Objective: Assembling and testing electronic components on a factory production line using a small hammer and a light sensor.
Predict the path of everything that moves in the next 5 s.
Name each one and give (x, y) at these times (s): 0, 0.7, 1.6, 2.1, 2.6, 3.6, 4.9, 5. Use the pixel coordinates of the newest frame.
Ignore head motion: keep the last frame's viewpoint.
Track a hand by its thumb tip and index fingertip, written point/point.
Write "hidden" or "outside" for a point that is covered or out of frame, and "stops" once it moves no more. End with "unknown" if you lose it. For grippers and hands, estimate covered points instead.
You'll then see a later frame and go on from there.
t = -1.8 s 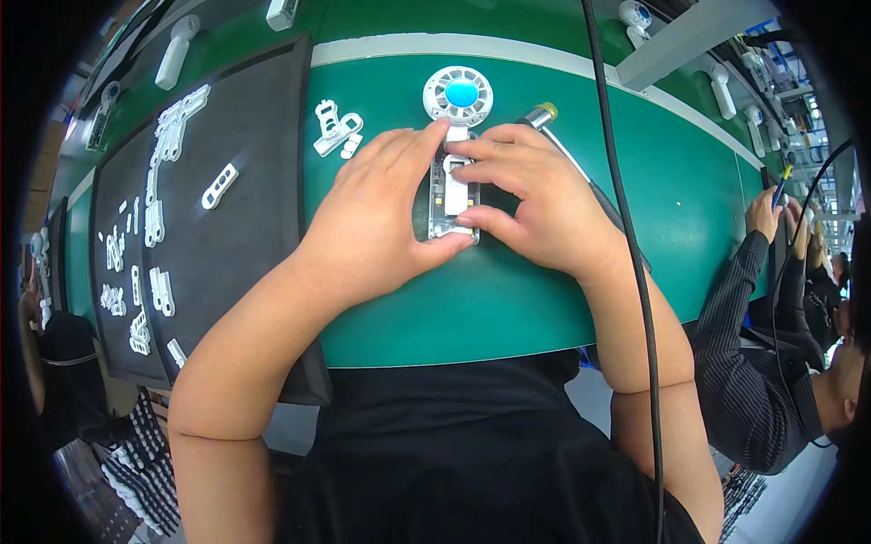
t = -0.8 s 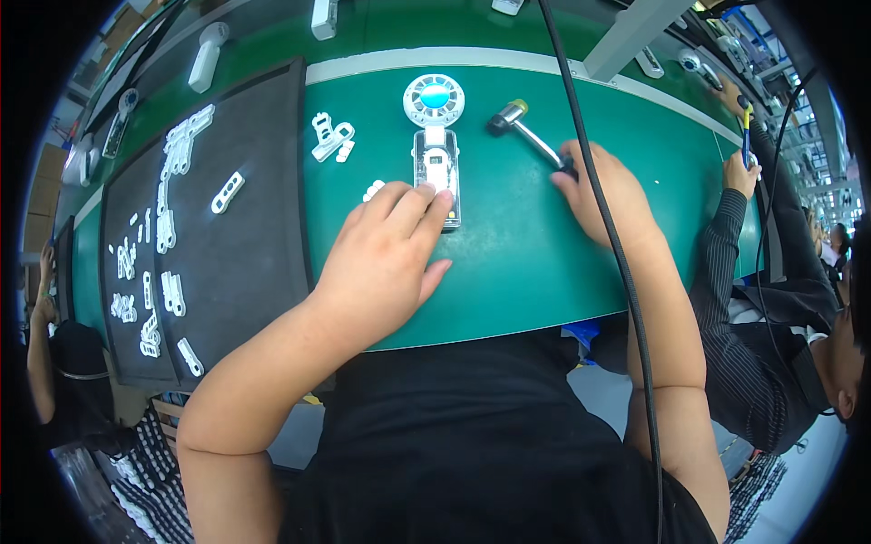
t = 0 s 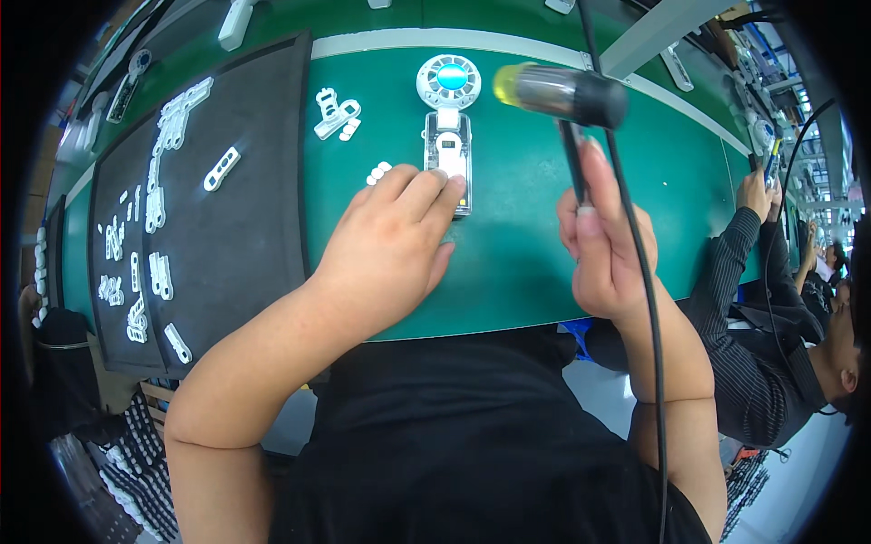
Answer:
handheld fan with clear handle: (448, 133) (448, 136) (448, 133) (446, 133) (387, 157) (394, 204) (445, 207) (522, 184)
small mallet with yellow tip: (578, 184) (520, 180) (597, 173) stops
white plastic button cover: (449, 156) (449, 161) (447, 152) (439, 163) (429, 150) (432, 203) (471, 209) (551, 185)
left hand: (440, 244)/(456, 186) (434, 245)/(458, 187) (433, 220)/(442, 164) (420, 222)/(430, 160) (387, 180)/(387, 108) (413, 208)/(409, 188) (430, 234)/(445, 172) (428, 218)/(440, 142)
right hand: (551, 209)/(528, 143) (534, 206)/(499, 147) (489, 137)/(482, 117) (458, 167)/(466, 119) (436, 187)/(436, 124) (442, 225)/(429, 170) (500, 232)/(488, 175) (590, 193)/(582, 158)

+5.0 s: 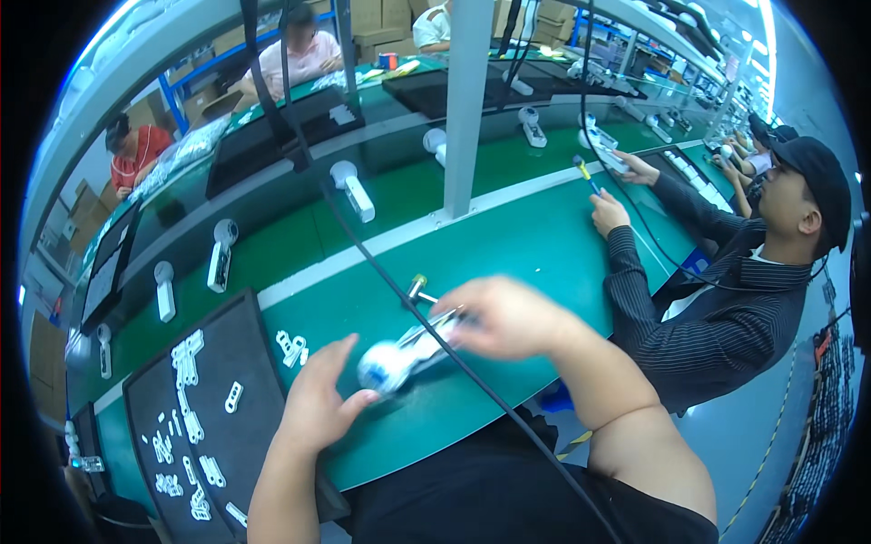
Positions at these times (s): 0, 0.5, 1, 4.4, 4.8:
handheld fan with clear handle: (412, 350) (500, 133) hidden hidden hidden
left hand: (368, 395)/(354, 346) (355, 388)/(329, 338) (366, 404)/(333, 355) unknown
right hand: (458, 330)/(444, 309) (515, 143)/(508, 143) (479, 106)/(472, 105) (361, 185)/(372, 161) (373, 211)/(363, 188)

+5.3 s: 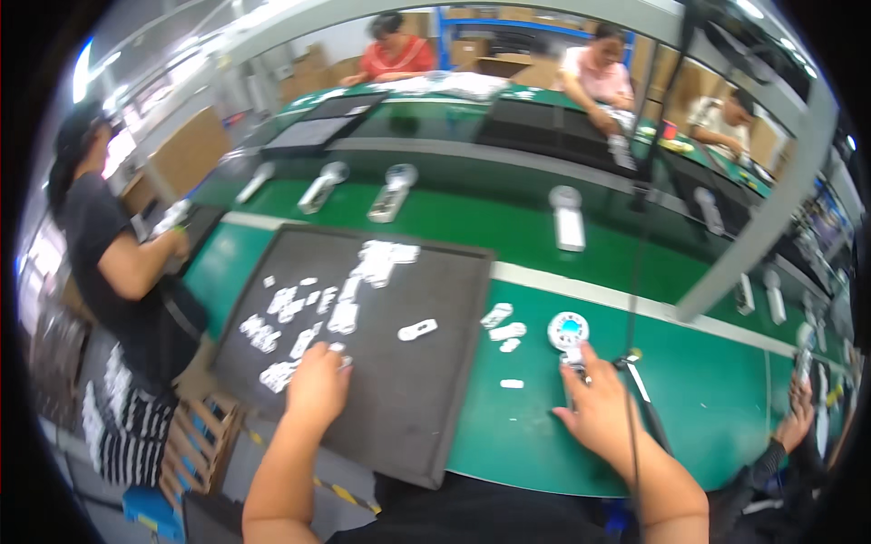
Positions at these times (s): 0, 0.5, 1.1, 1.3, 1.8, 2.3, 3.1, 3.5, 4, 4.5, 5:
white plastic button cover: (340, 359) (360, 352) (532, 335) (521, 335) (533, 376) (539, 359) (539, 364) (587, 340) (622, 335) (614, 347) (608, 346)
left hand: (344, 373)/(337, 369) (360, 358)/(357, 356) (524, 322)/(529, 321) (517, 322)/(523, 325) (532, 355)/(534, 360) (535, 351)/(542, 355) (535, 361)/(539, 361) (540, 360)/(553, 353) (552, 397)/(558, 352) (549, 406)/(555, 356) (547, 405)/(558, 356)
right hand: (560, 412)/(563, 369) (559, 392)/(574, 353) (551, 384)/(574, 353) (549, 379)/(569, 349) (553, 371)/(559, 346) (535, 379)/(541, 378) (540, 385)/(550, 363) (585, 363)/(580, 348) (649, 344)/(629, 325) (639, 354)/(619, 339) (625, 357)/(608, 336)

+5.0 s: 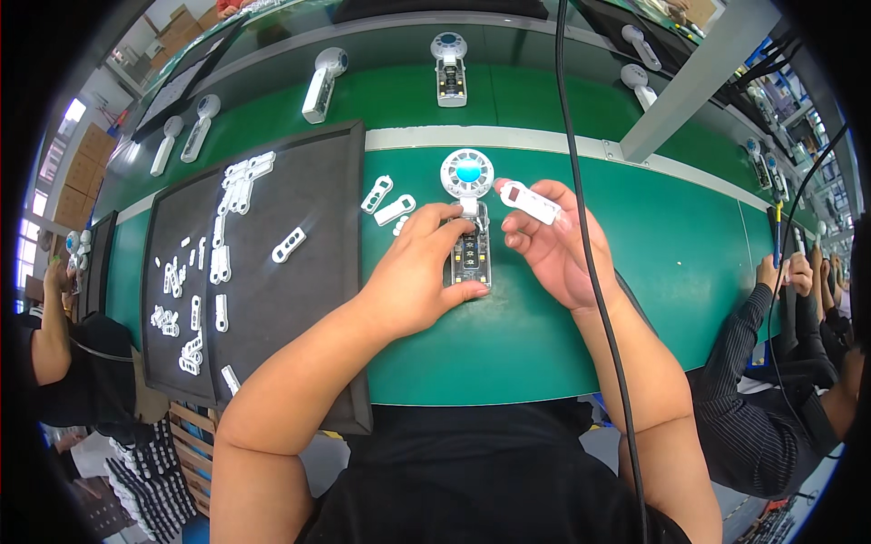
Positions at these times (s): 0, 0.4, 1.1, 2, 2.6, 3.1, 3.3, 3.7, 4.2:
small mallet with yellow tip: (622, 283) (622, 283) (622, 283) (622, 283) (520, 274) (568, 271) (523, 276) (520, 273) (540, 265)
white plastic button cover: (529, 203) (471, 247) (470, 243) stops
left hand: (472, 292)/(469, 225) (475, 289)/(459, 197) (473, 293)/(459, 202) (462, 321)/(473, 266) (466, 322)/(478, 268) (461, 321)/(478, 271) (460, 321)/(479, 271) stops
right hand: (558, 215)/(528, 189) (481, 276)/(479, 237) (479, 271)/(472, 237) (563, 266)/(571, 218) (539, 291)/(506, 240) (557, 291)/(534, 234) (545, 288)/(512, 236) (539, 285)/(506, 235) (550, 281)/(519, 229)

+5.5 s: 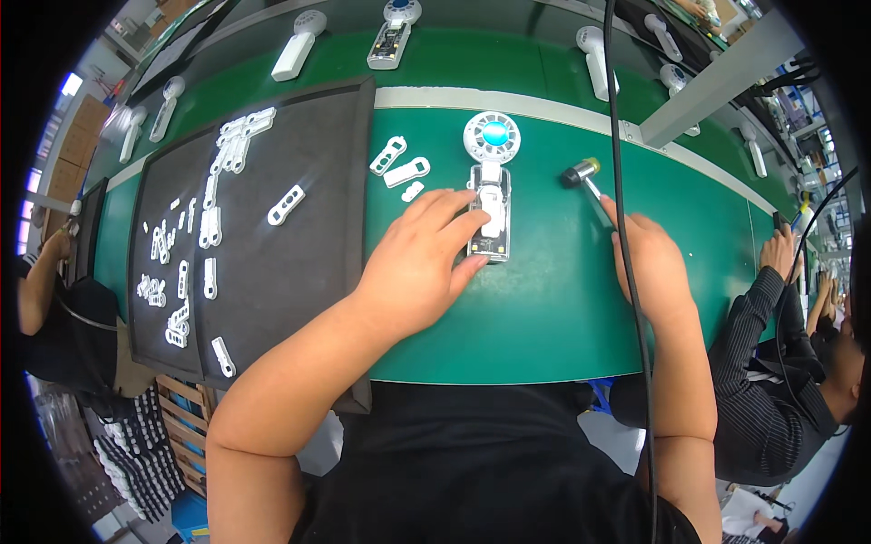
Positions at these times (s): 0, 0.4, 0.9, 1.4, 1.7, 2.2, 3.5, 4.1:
handheld fan with clear handle: (490, 186) (494, 181) (493, 180) (548, 216) (570, 235) (551, 215) (552, 216) (534, 214)
white plastic button cover: (491, 211) (493, 202) (490, 203) (532, 253) (547, 275) (527, 252) (532, 254) (516, 254)
left hand: (474, 260)/(486, 209) (471, 266)/(484, 218) (467, 266)/(480, 217) (471, 242)/(461, 184) (494, 226)/(506, 195) (484, 233)/(498, 195) (484, 257)/(502, 195) (477, 267)/(496, 198)
right hand: (619, 236)/(606, 196) (532, 236)/(534, 233) (521, 214)/(520, 194) (480, 161)/(509, 100) (502, 179)/(547, 120) (497, 185)/(546, 121) (497, 186)/(546, 121) (495, 187)/(539, 120)

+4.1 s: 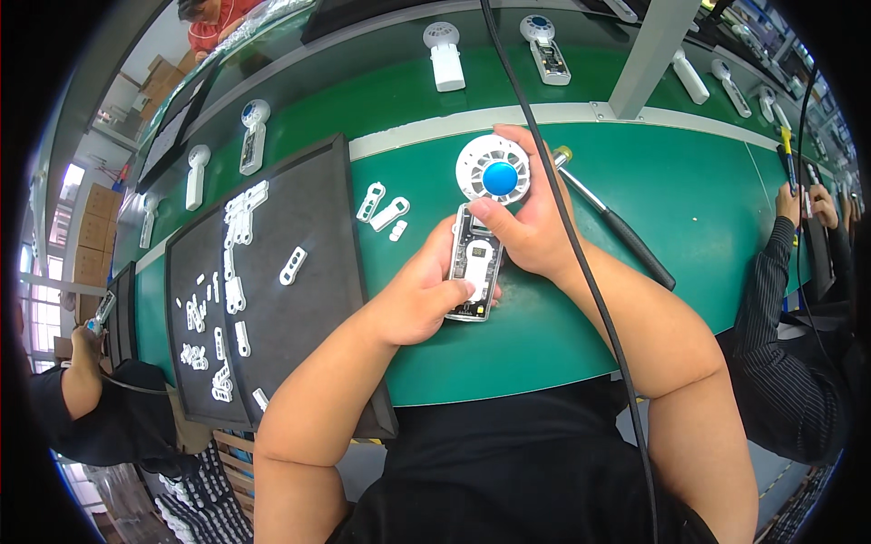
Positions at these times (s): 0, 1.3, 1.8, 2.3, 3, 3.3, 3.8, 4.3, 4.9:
handheld fan with clear handle: (482, 227) (390, 33) (416, 44) stops
handheld fan with clear handle: (253, 137) (253, 137) (298, 95) (479, 229) (469, 276) (472, 261) (483, 268) (483, 268) (492, 255)
white plastic button cover: (476, 269) (387, 51) (417, 55) stops
white plastic button cover: hidden hidden hidden hidden (236, 285) (239, 281) (421, 284) (474, 255) (545, 239)
left hand: (471, 285)/(481, 214) (369, 110)/(353, 99) (309, 115)/(288, 122) (452, 282)/(424, 238) (240, 280)/(230, 281) (245, 287)/(238, 290) (401, 301)/(404, 296) (461, 294)/(466, 274) (500, 325)/(493, 240)
right hand: (470, 205)/(497, 128) (447, 203)/(442, 172) (439, 207)/(434, 191) (460, 203)/(461, 144) (468, 209)/(452, 188) (471, 195)/(454, 177) (438, 299)/(407, 262) (485, 297)/(474, 229) (555, 264)/(552, 227)

